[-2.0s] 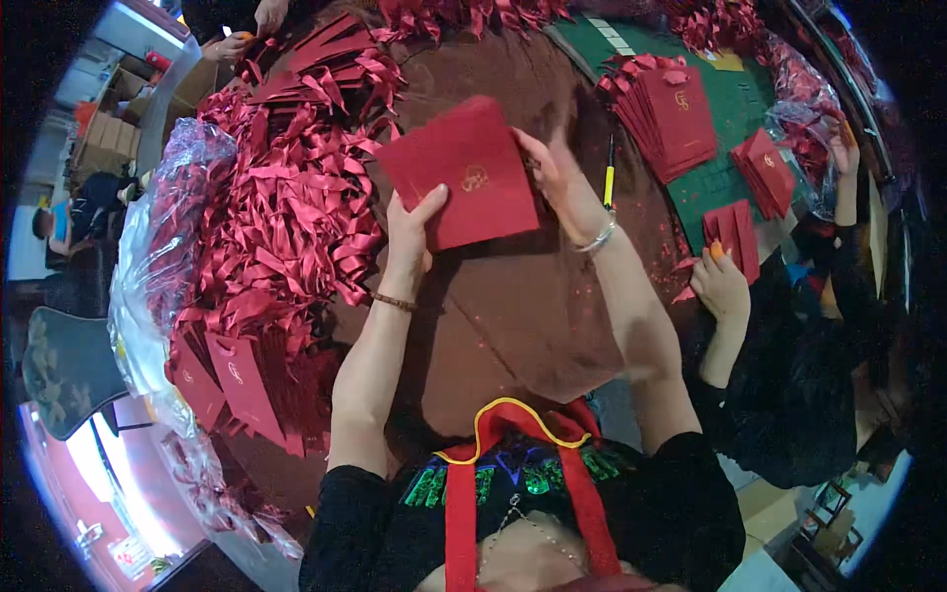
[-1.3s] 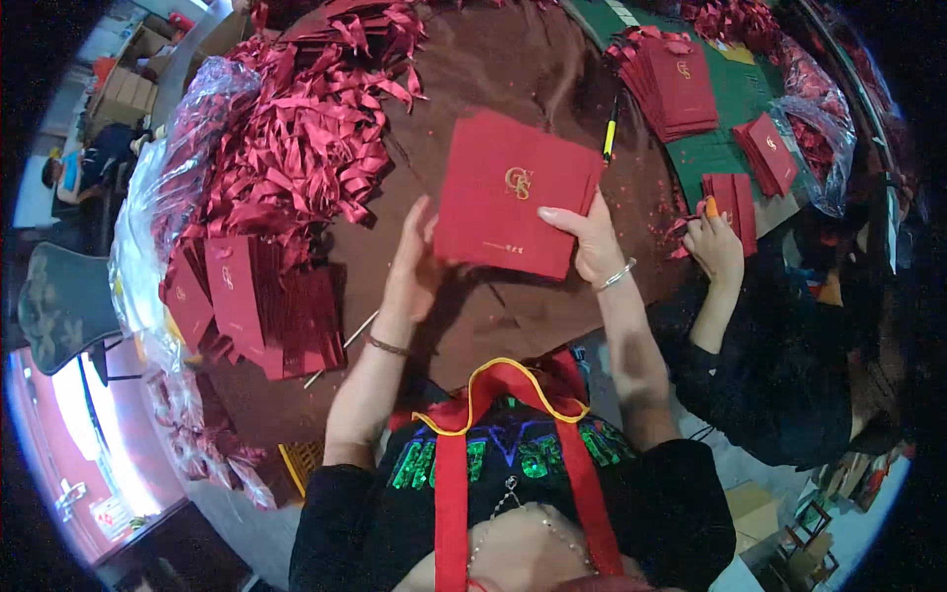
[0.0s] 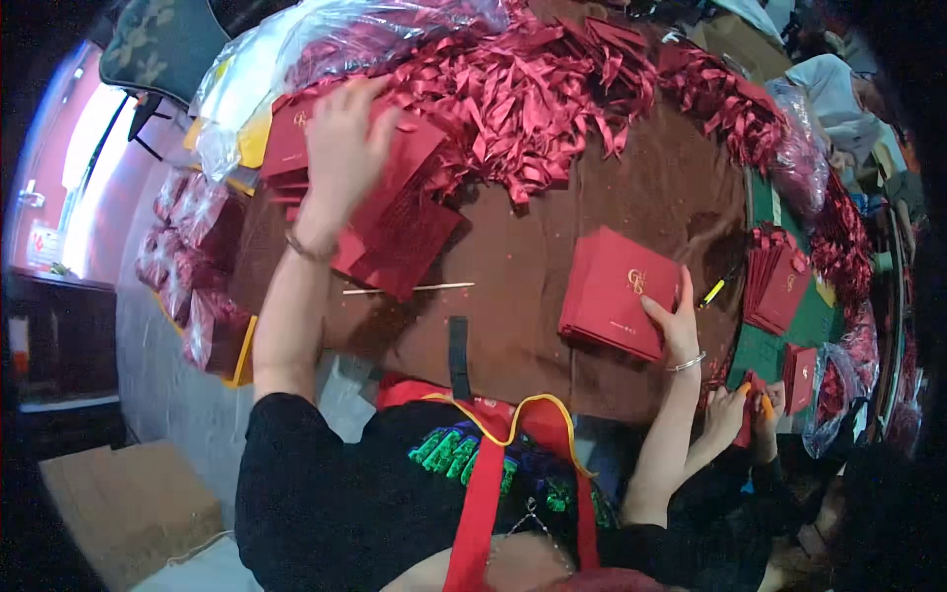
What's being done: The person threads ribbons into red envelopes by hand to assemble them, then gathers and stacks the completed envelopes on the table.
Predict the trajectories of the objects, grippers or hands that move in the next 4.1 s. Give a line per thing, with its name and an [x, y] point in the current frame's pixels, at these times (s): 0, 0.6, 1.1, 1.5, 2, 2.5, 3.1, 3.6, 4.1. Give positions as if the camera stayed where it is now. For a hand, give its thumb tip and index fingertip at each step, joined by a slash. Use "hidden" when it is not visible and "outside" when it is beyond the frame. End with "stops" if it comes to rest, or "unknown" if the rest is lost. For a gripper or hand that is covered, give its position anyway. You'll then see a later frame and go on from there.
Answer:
stack of red envelopes: [621, 295] [618, 289] [620, 293] [617, 280] [627, 264] [650, 277] [647, 276] [645, 284] [645, 284]
red satin ribbon: hidden hidden hidden hidden hidden hidden hidden [553, 162] [513, 266]
left hand: [402, 115]/[391, 85] [550, 236]/[548, 197] [583, 271]/[566, 241] [586, 261]/[577, 233] [607, 257]/[599, 220] [635, 270]/[616, 221] [553, 188]/[564, 172] [559, 136]/[556, 132] [494, 258]/[491, 251]
right hand: [647, 298]/[679, 268] [663, 327]/[674, 315] [663, 323]/[660, 306] [639, 311]/[647, 296] [643, 297]/[660, 285] [660, 294]/[680, 285] [674, 292]/[688, 282] [681, 237]/[701, 216] [644, 223]/[650, 211]

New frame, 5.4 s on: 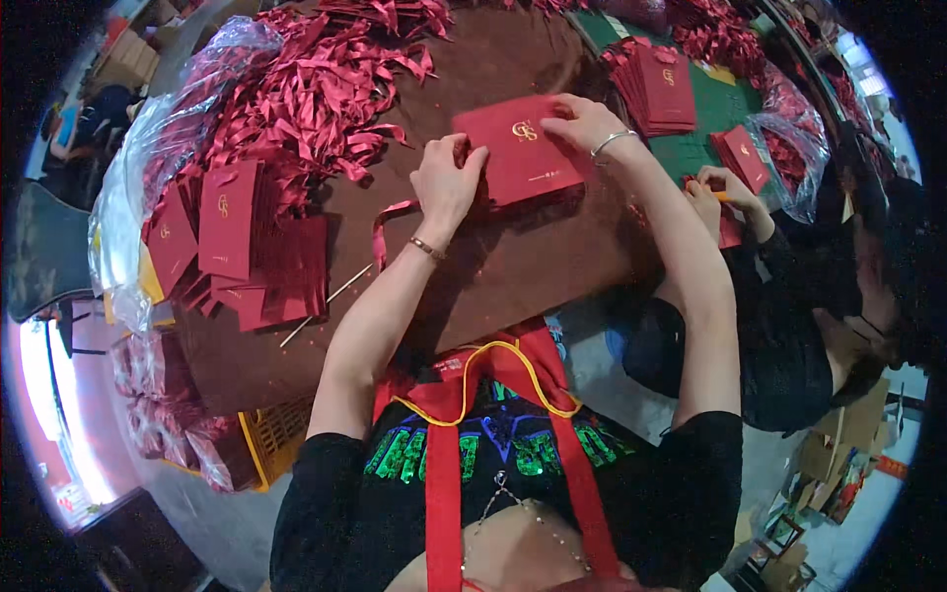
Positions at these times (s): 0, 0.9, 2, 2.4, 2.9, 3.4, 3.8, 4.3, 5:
red envelope with gold logo: [518, 149] [465, 331] [480, 325] [473, 328] [469, 330] stops
red satin ribbon: [385, 222] [403, 252] [342, 331] [340, 334] [336, 330] [327, 336] [328, 339] [330, 337] [342, 340]
left hand: [481, 149]/[463, 140] [437, 305]/[431, 296] [437, 292]/[436, 282] [444, 289]/[437, 284] [430, 297]/[430, 284] [438, 298]/[431, 294] [442, 299]/[435, 297] [444, 298]/[435, 295] [443, 311]/[439, 308]
right hand: [542, 121]/[551, 100] [467, 290]/[472, 280] [470, 292]/[462, 281] [466, 293]/[459, 280] [464, 297]/[458, 284] [461, 299]/[454, 286] [461, 304]/[454, 292] [462, 302]/[453, 289] [460, 309]/[449, 298]

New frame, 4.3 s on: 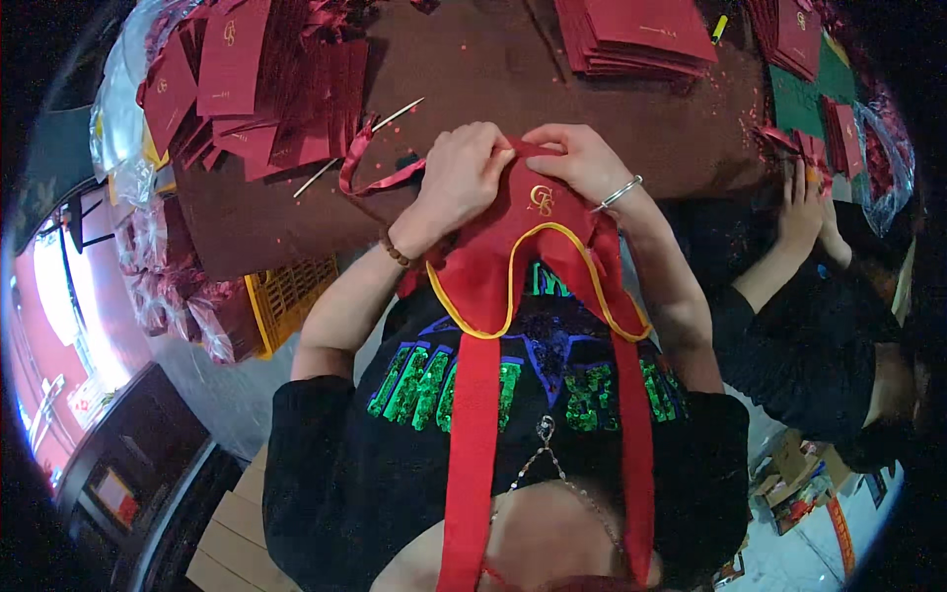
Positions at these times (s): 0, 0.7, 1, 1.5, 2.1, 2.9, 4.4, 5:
red envelope with gold logo: [530, 204] [528, 203] [529, 205] [531, 210] [523, 218] [516, 221] [524, 202] [510, 206]
red satin ribbon: [355, 186] [371, 192] [369, 192] [381, 191] [484, 178] [437, 198] [449, 172] [496, 113]
left hand: [509, 155]/[497, 149] [505, 171]/[502, 165] [506, 175]/[501, 171] [500, 175]/[499, 168] [494, 137]/[493, 137] [514, 170]/[499, 174] [403, 148]/[404, 109] [512, 162]/[512, 145]
right hand: [529, 164]/[518, 147] [526, 172]/[513, 156] [527, 171]/[515, 156] [523, 174]/[514, 158] [529, 183]/[536, 158] [524, 195]/[528, 174] [565, 179]/[560, 162] [543, 176]/[543, 154]

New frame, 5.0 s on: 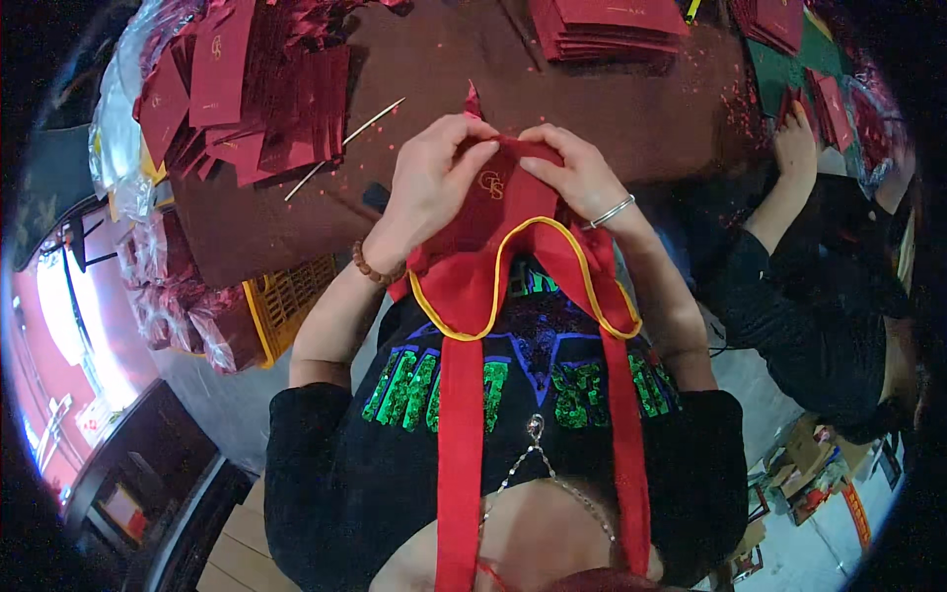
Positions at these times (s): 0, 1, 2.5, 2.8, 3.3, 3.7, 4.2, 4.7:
red satin ribbon: [472, 104] [470, 110] [425, 166] [426, 164] [411, 173] [502, 184] [447, 219] [467, 207]
left hand: [491, 150]/[491, 134] [500, 155]/[503, 144] [510, 158]/[498, 119] [516, 159]/[507, 113] [513, 167]/[514, 138] [507, 158]/[495, 146] [507, 156]/[500, 165] [499, 100]/[489, 103]
right hand: [526, 164]/[524, 143] [539, 153]/[537, 147] [537, 172]/[530, 148] [540, 172]/[528, 148] [535, 175]/[524, 153] [532, 183]/[533, 164] [518, 181]/[521, 159] [518, 187]/[520, 159]

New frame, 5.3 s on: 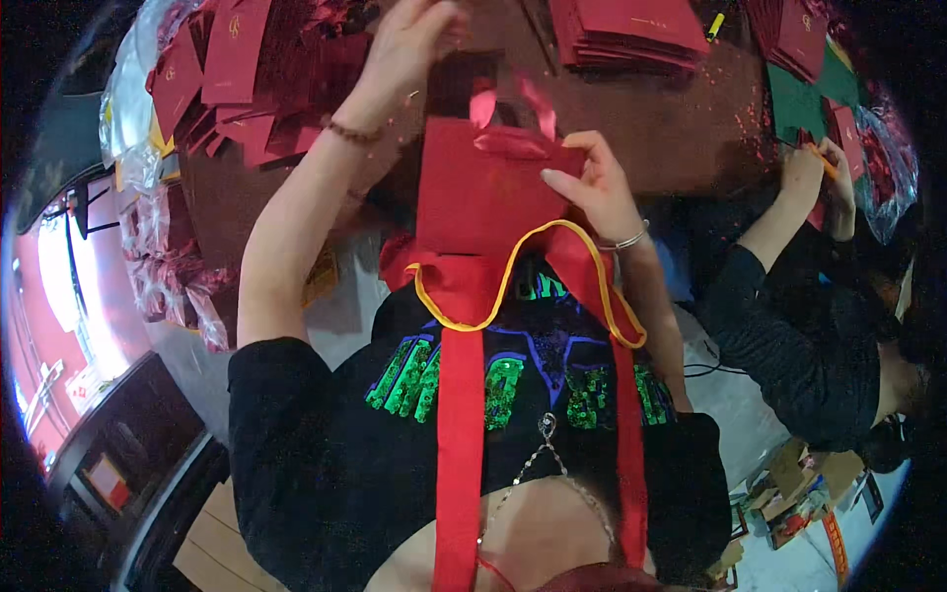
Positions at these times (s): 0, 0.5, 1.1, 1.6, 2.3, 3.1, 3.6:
red envelope with gold logo: [494, 189] [524, 153] [498, 155] [499, 164] [509, 176] [514, 182] [512, 186]
red satin ribbon: [511, 142] [492, 56] [502, 60] [519, 71] [533, 88] stops
red satin ribbon: hidden hidden outside [382, 56] [394, 66] [403, 86] [411, 74]
left hand: [457, 18]/[466, 11] [478, 79]/[456, 52] [414, 20]/[417, 7] [428, 124]/[427, 113] [470, 158]/[466, 143] [449, 179]/[453, 170] [485, 147]/[489, 135]
right hand: [543, 179]/[552, 146] [605, 107]/[608, 97] [502, 130]/[514, 94] [510, 135]/[521, 105] [518, 142]/[522, 121] [522, 143]/[527, 124] [520, 153]/[517, 136]

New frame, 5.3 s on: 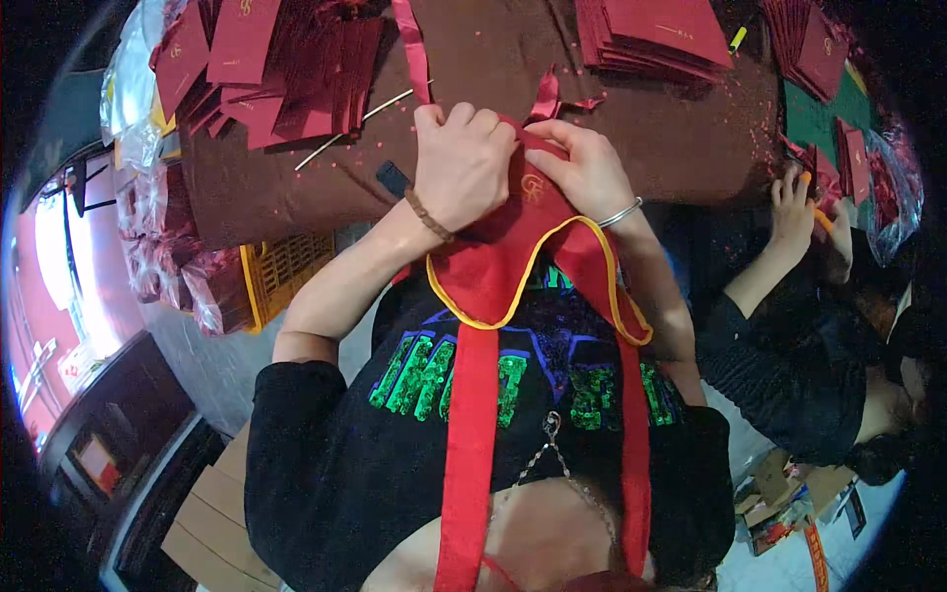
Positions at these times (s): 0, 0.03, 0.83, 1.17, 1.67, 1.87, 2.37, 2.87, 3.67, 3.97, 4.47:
red envelope with gold logo: [527, 192] [528, 193] [519, 186] [527, 187] [523, 185] [515, 173] [515, 149] [506, 182] [519, 182] stops
red satin ribbon: [549, 98] [549, 98] [553, 94] [548, 94] [542, 96] [536, 92] [532, 63] [518, 89] [531, 87] stops
red satin ribbon: [416, 59] [415, 60] [415, 50] [424, 58] [427, 61] [428, 60] [448, 32] [406, 80] [392, 65] [387, 60] [384, 59]
left hand: [510, 150]/[502, 146] [510, 150]/[503, 145] [494, 133]/[494, 119] [494, 141]/[492, 131] [499, 141]/[495, 134] [483, 133]/[486, 126] [487, 111]/[488, 98] [470, 146]/[467, 142] [488, 154]/[484, 144] [484, 166]/[480, 154] [493, 164]/[485, 150]
right hand: [533, 154]/[534, 131] [533, 154]/[534, 131] [532, 149]/[532, 131] [529, 151]/[526, 130] [523, 151]/[525, 130] [516, 146]/[520, 128] [520, 124]/[515, 111] [511, 155]/[506, 140] [520, 150]/[515, 130] [519, 162]/[511, 139] [520, 151]/[510, 131]

